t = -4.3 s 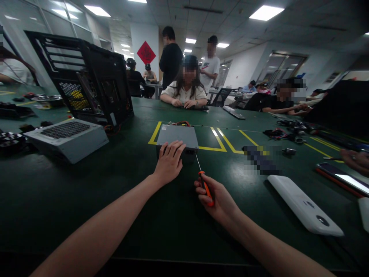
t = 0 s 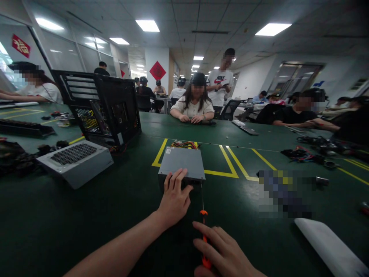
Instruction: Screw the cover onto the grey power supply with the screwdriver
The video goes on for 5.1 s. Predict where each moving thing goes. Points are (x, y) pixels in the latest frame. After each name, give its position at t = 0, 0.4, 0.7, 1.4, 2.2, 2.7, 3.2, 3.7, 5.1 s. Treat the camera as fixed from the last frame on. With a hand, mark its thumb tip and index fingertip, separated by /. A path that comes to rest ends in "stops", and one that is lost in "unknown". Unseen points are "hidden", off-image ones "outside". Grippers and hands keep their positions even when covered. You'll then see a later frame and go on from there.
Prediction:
orange and black screwdriver: (204, 219) (205, 217) (208, 221) (201, 225) (207, 222) (210, 221) (210, 222) (209, 220) (215, 223)
right hand: (199, 272)/(197, 244) (205, 266)/(199, 242) (213, 267)/(202, 239) (194, 275)/(198, 253) (202, 258)/(196, 243) (207, 249)/(201, 243) (214, 248)/(203, 239) (214, 249)/(205, 241) (216, 238)/(212, 224)

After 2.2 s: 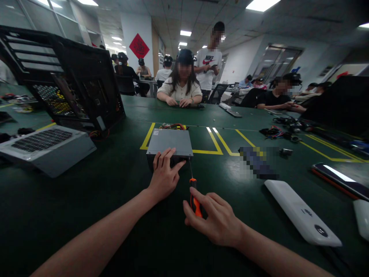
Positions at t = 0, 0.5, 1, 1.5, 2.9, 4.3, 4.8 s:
orange and black screwdriver: (194, 188) (196, 187) (196, 187) (195, 186) (201, 188) (196, 195) (196, 195)
right hand: (190, 216)/(185, 205) (195, 209)/(189, 205) (200, 207)/(191, 202) (200, 207)/(192, 203) (202, 199)/(199, 189) (194, 186)/(192, 190) (193, 187)/(194, 190)

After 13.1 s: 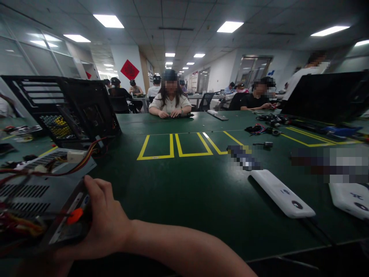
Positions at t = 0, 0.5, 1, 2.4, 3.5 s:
orange and black screwdriver: (75, 215) (98, 189) (184, 137) (201, 160) (187, 155)
grey power supply with coloured wires: (40, 204) (40, 177) (156, 139) (171, 154) (171, 154)
right hand: (52, 265)/(87, 175) (65, 229)/(113, 154) (171, 135)/(174, 136) (194, 162)/(196, 158) (183, 158)/(184, 158)

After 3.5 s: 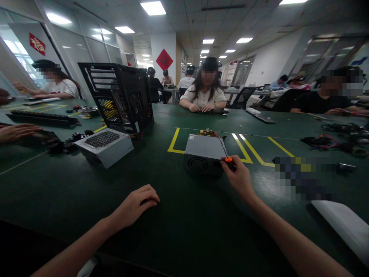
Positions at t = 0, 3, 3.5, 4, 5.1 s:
orange and black screwdriver: (229, 160) hidden hidden (304, 207) (248, 171)

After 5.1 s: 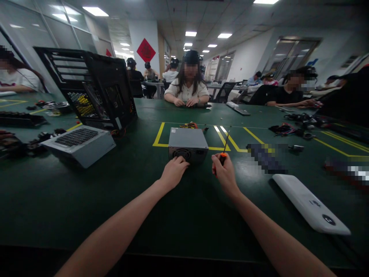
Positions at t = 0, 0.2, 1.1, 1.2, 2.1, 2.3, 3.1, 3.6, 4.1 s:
orange and black screwdriver: (223, 156) (219, 158) (187, 182) (188, 181) (189, 190) (193, 188) (197, 182) stops
left hand: (186, 167)/(190, 166) (186, 167)/(189, 168) (177, 151)/(179, 150) (177, 151)/(179, 150) (182, 155)/(184, 155) (183, 157)/(187, 157) (188, 162)/(192, 162) stops
right hand: (214, 155)/(217, 159) (209, 158)/(212, 161) (184, 184)/(185, 191) (184, 183)/(185, 191) (184, 183)/(182, 189) (191, 180)/(187, 185) (195, 176)/(192, 179) stops

